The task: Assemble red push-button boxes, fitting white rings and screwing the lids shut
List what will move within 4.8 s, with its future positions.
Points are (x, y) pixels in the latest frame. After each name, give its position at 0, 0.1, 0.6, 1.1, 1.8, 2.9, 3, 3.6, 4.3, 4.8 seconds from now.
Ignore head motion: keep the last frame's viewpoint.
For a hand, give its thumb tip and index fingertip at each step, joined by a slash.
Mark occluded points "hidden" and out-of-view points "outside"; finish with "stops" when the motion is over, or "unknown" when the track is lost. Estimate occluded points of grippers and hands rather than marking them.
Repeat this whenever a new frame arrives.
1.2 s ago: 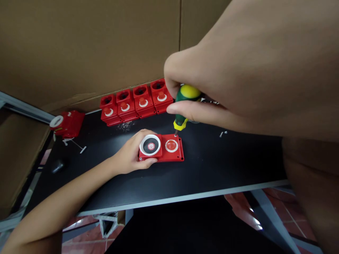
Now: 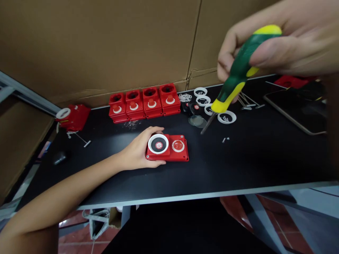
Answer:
red push-button box with white ring: (168, 148) (166, 148) (165, 141) (167, 141) (167, 143) (170, 146) (169, 146) (170, 145) (170, 141) (170, 141)
green and yellow screwdriver: (234, 83) (235, 90) (252, 122) (234, 129) (236, 126) (212, 153) (213, 153) (236, 141) (213, 106) (211, 114)
small silver screw: (228, 138) (228, 138) (228, 138) (227, 137) (225, 135) (188, 149) (189, 149) (187, 146) stops
left hand: (166, 166)/(164, 132) (165, 163)/(162, 130) (156, 152)/(157, 126) (159, 152)/(160, 126) (161, 154)/(160, 128) (162, 159)/(164, 136) (162, 159)/(164, 136) (162, 158)/(164, 136) (163, 155)/(164, 131) (163, 155)/(164, 131)
right hand: (260, 46)/(225, 76) (267, 34)/(229, 79) (231, 140)/(228, 132) (222, 140)/(223, 140) (224, 138)/(224, 135) (194, 151)/(192, 151) (194, 151)/(191, 151) (206, 145)/(206, 144) (212, 75)/(216, 109) (185, 97)/(207, 122)

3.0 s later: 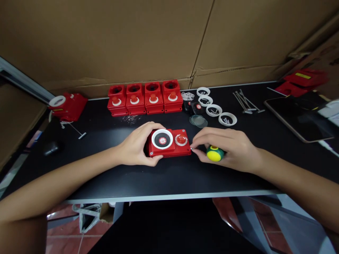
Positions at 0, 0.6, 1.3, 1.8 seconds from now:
green and yellow screwdriver: (215, 154) (243, 143) (229, 102) (225, 111)
right hand: (196, 150)/(193, 150) (210, 145)/(211, 144) (235, 65)/(229, 106) (198, 90)/(218, 119)

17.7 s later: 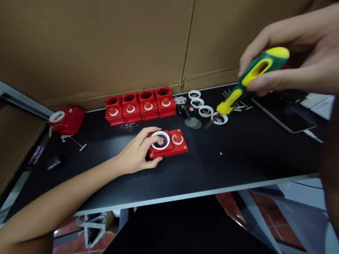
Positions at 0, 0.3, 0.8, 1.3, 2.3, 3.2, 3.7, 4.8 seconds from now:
red push-button box with white ring: (168, 144) (168, 143) (166, 146) (167, 147) (168, 149) (170, 153) stops
green and yellow screwdriver: (243, 87) (248, 92) (248, 102) (268, 88) hidden (243, 125) stops
left hand: (159, 157)/(162, 141) (160, 157)/(155, 128) (157, 160)/(155, 130) (157, 160)/(157, 133) (161, 163)/(162, 141) (162, 165)/(164, 152) (162, 165)/(164, 151) (161, 163)/(164, 145)
right hand: (244, 79)/(248, 70) (252, 54)/(242, 77) (244, 62)/(236, 89) (269, 44)/(256, 76) unknown

